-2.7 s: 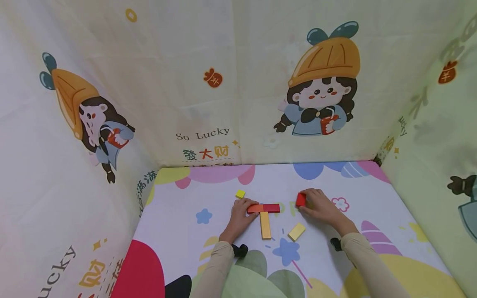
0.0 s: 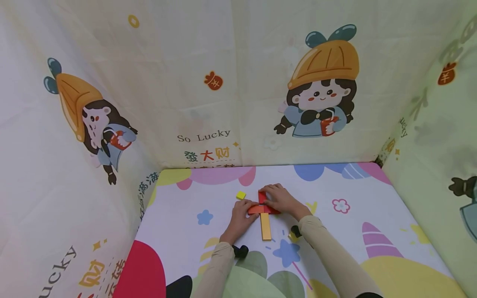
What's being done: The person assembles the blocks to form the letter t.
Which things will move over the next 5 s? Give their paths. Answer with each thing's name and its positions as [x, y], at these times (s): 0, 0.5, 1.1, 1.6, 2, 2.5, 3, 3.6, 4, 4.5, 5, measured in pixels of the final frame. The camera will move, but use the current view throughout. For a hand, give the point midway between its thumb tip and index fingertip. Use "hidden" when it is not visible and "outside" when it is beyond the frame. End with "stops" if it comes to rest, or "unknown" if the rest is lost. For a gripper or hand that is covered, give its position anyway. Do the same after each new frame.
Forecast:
right hand: [261, 199] [262, 200] [266, 200] [268, 208] [267, 209] [268, 206] [267, 197] [262, 197] stops

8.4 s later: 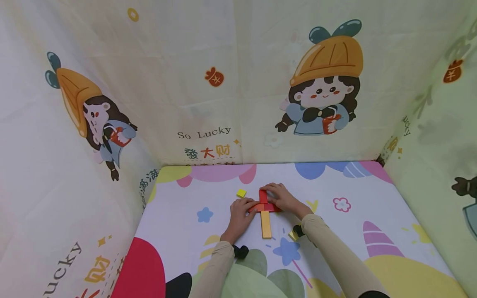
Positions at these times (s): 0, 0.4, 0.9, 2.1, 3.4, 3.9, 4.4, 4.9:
right hand: [264, 196] [264, 196] [264, 196] [272, 210] [271, 213] [265, 222] stops

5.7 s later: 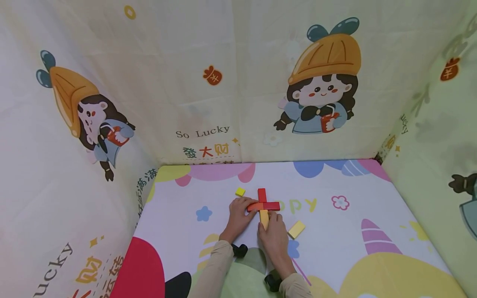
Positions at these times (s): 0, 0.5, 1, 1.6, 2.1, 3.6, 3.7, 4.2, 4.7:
small yellow cube: [240, 191] [240, 191] [240, 191] [240, 191] [240, 191] [240, 194] [240, 195] [238, 200] [244, 211]
left hand: [258, 208] [258, 207] [258, 207] [257, 207] [255, 204] [242, 196] [241, 197] [240, 202] [245, 213]

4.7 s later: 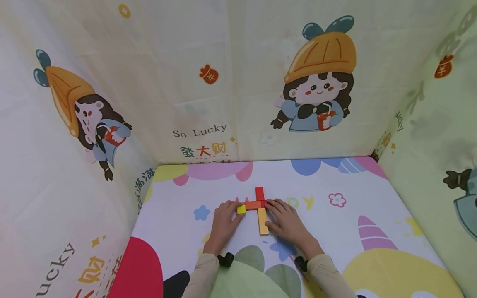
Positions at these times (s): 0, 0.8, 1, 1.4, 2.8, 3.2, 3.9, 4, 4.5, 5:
small yellow cube: [241, 209] [257, 228] [260, 233] [264, 238] [270, 240] stops
left hand: [243, 212] [258, 232] [261, 236] [266, 242] [270, 242] [259, 227] [260, 212] stops
right hand: [265, 216] [266, 217] [265, 217] [266, 217] [265, 217] [266, 217] [267, 220] [268, 221] [270, 233] [271, 244]

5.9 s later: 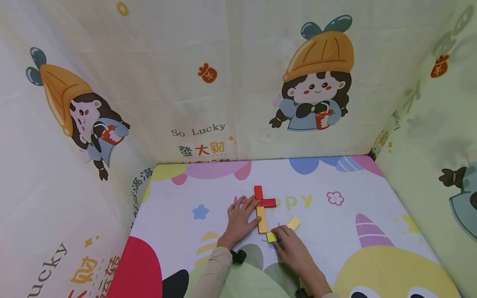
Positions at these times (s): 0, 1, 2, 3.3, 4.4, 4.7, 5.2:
right hand: [273, 242] [273, 243] [272, 244] [272, 244] [287, 232] stops

